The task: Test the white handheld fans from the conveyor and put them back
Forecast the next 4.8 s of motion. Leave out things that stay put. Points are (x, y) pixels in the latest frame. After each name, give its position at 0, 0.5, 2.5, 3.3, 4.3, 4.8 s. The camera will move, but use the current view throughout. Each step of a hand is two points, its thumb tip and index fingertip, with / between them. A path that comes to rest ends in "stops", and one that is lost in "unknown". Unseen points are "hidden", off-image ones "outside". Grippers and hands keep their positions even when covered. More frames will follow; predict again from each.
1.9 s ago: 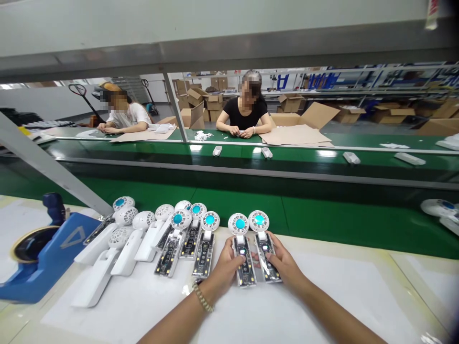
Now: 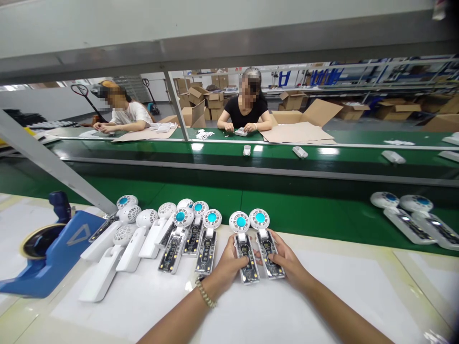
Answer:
white handheld fan: (245, 249) (244, 271) (225, 246) stops
white handheld fan: (267, 246) (279, 267) (245, 245) stops
white handheld fan: (400, 217) (400, 217) (400, 217) (324, 225) (160, 268) (167, 268)
white handheld fan: (432, 220) (432, 220) (352, 206) (370, 228) (300, 270) (298, 268)
left hand: (254, 259)/(247, 237) (243, 242)/(254, 250) (314, 262)/(322, 257) (324, 233)/(309, 215) (192, 259)/(191, 241) (196, 261)/(196, 242)
right hand: (270, 253)/(264, 229) (282, 239)/(259, 239) (340, 209)/(343, 214) (356, 225)/(357, 212) (305, 266)/(302, 249) (303, 267)/(303, 249)

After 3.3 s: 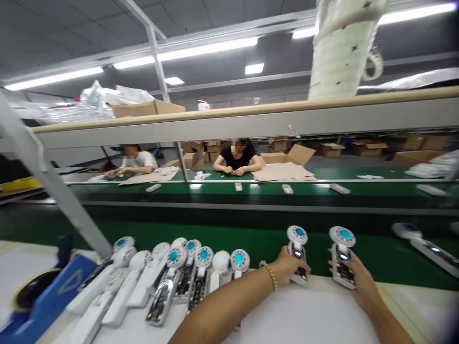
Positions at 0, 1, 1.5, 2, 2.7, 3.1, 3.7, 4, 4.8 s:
white handheld fan: (298, 255) (155, 292) (163, 293) (172, 287) (178, 285) (177, 286) (178, 287) (178, 289) outside
white handheld fan: (343, 258) (284, 305) (284, 305) (285, 301) (283, 298) (284, 300) (282, 299) (282, 300) outside
left hand: (308, 268)/(295, 249) (182, 300)/(182, 281) (185, 302)/(187, 282) (187, 300)/(188, 280) (189, 304)/(188, 278) (187, 304)/(187, 279) (187, 306)/(188, 278) (185, 304)/(189, 279) outside
right hand: (338, 258)/(339, 245) (294, 306)/(293, 289) (293, 308)/(295, 289) (292, 306)/(295, 287) (292, 311)/(292, 286) (292, 312)/(294, 287) (290, 311)/(290, 284) (291, 313)/(290, 287) outside

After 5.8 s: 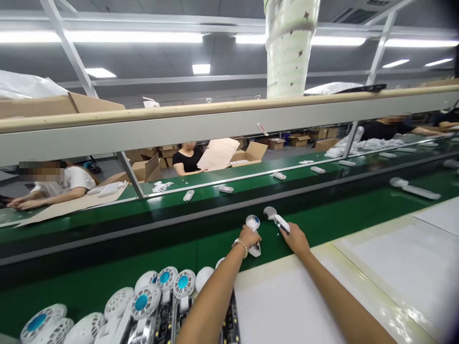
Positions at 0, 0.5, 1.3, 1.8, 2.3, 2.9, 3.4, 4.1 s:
white handheld fan: (253, 235) (190, 295) outside outside outside (131, 342) outside outside
white handheld fan: (278, 221) (284, 244) (262, 268) (262, 268) (262, 268) (261, 266) (263, 270) (262, 273)
left hand: (263, 239)/(253, 229) (199, 284)/(198, 270) outside/(152, 315) outside/(152, 313) outside/(153, 313) outside/(156, 310) outside/(153, 312) outside/(155, 315)
right hand: (282, 228)/(287, 227) (280, 246)/(279, 239) (270, 265)/(268, 255) (272, 266)/(270, 255) (272, 266)/(269, 255) (271, 271)/(268, 253) (273, 271)/(270, 254) (274, 272)/(269, 257)

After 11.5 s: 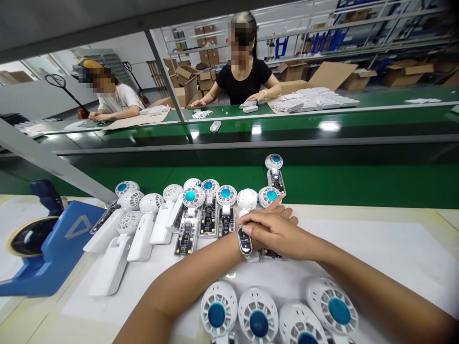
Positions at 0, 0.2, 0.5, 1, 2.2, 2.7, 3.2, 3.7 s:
white handheld fan: (275, 175) (275, 175) (262, 172) (269, 168) (289, 177) (288, 178) (317, 224) (316, 225)
right hand: (244, 231)/(235, 228) (269, 190)/(262, 187) (263, 178)/(272, 176) (266, 169)/(269, 178) (286, 177)/(284, 174) (287, 181)/(284, 174) (323, 232)/(301, 208) (325, 234)/(302, 208)

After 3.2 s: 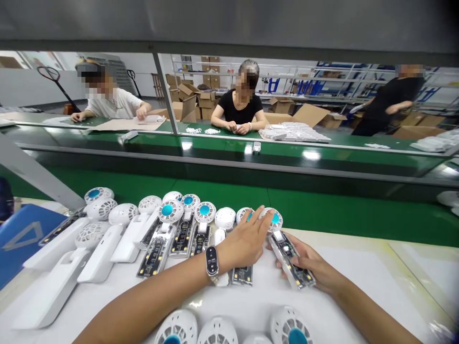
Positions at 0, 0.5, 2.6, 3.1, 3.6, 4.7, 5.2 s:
white handheld fan: (285, 249) (284, 250) (257, 235) stops
right hand: (290, 258)/(274, 232) (292, 260)/(275, 232) (233, 294)/(209, 273) (239, 295)/(216, 278) (234, 282)/(218, 260) (238, 293)/(217, 282) (238, 292)/(217, 281)

